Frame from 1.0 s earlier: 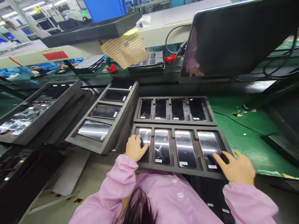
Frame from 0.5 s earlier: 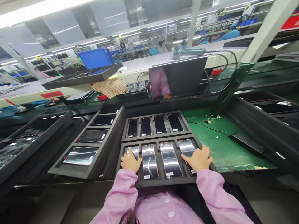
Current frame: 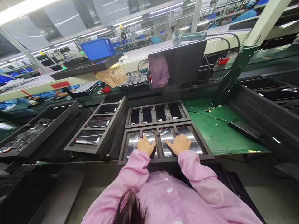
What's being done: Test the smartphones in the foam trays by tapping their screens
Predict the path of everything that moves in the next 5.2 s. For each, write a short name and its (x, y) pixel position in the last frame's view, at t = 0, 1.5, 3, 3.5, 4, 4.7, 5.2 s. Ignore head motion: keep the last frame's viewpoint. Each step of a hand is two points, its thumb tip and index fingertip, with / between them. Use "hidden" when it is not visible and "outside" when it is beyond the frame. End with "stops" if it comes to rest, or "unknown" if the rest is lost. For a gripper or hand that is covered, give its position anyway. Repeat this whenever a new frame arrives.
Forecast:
left hand: (152, 142)/(143, 136) (131, 155)/(135, 151) (124, 162)/(127, 158) (127, 161)/(130, 155) (123, 160)/(126, 157) (121, 155)/(120, 151) (120, 153)/(120, 150)
right hand: (168, 140)/(178, 139) (175, 146)/(175, 137) (158, 157)/(155, 154) (148, 157)/(147, 155) (196, 153)/(193, 150) (196, 150)/(192, 148) (206, 149)/(206, 143)

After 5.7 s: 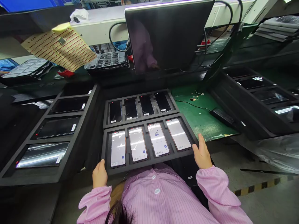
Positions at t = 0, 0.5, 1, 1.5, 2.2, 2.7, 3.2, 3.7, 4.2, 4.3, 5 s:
left hand: (103, 161)/(106, 162) (103, 159)/(107, 164) (103, 162)/(100, 158) (141, 162)/(145, 153) (117, 168)/(119, 161) (111, 168)/(114, 164) (104, 160)/(100, 156) stops
right hand: (192, 144)/(196, 134) (192, 146)/(186, 141) (176, 151)/(172, 146) (175, 155)/(169, 150) (192, 148)/(186, 146) (193, 145)/(191, 141) (195, 146)/(194, 138) (187, 148)/(182, 144) (185, 147)/(181, 144) (183, 147)/(179, 145) (184, 146)/(180, 141)

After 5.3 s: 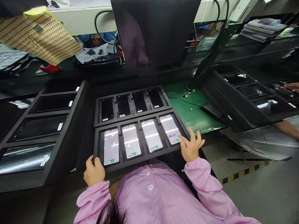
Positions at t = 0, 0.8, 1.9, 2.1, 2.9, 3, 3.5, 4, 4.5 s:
right hand: (182, 140)/(178, 137) (178, 141)/(174, 139) (154, 152)/(151, 147) (158, 148)/(156, 145) (159, 146)/(158, 145) (156, 148)/(155, 146) (153, 151)/(151, 147) (172, 137)/(172, 131) (176, 137)/(176, 133)

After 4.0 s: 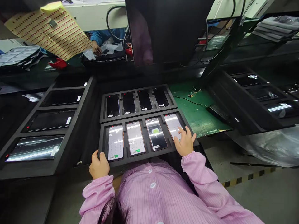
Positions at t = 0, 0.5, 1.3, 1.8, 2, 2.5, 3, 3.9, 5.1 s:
right hand: (176, 136)/(177, 130) (181, 136)/(180, 132) (180, 136)/(178, 131) (182, 137)/(179, 135) (181, 142)/(178, 139) (181, 141)/(178, 138) (185, 139)/(181, 136) (186, 139)/(183, 137) (164, 149)/(160, 146)

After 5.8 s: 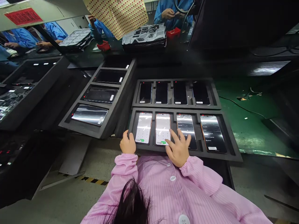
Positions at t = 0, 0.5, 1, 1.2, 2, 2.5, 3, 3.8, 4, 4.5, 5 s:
right hand: (166, 145)/(164, 141) (167, 144)/(166, 142) (159, 143)/(158, 138) (166, 143)/(164, 141) (161, 146)/(159, 141) (157, 146)/(154, 141) (144, 144)/(145, 141) (144, 141)/(145, 139) (139, 142)/(139, 136) (141, 143)/(143, 142) (141, 143)/(142, 141)

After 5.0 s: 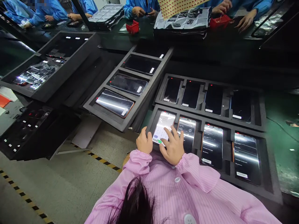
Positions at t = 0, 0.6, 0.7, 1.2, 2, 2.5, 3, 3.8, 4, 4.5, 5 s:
left hand: (147, 132)/(146, 127) (147, 132)/(146, 128) (147, 133)/(146, 127) (147, 132)/(146, 127) (154, 137)/(156, 128) (152, 133)/(148, 123) (152, 132)/(148, 122) (150, 131)/(146, 122) (150, 131)/(146, 122) (150, 133)/(146, 123) (149, 134)/(146, 125)
right hand: (159, 144)/(160, 141) (171, 139)/(170, 136) (171, 138)/(170, 135) (166, 136)/(165, 133) (189, 150)/(186, 143) (209, 156)/(207, 150) (241, 167)/(237, 160) (246, 149)/(240, 142) (243, 148)/(237, 142) (215, 139)/(210, 135) (187, 132)/(183, 128)

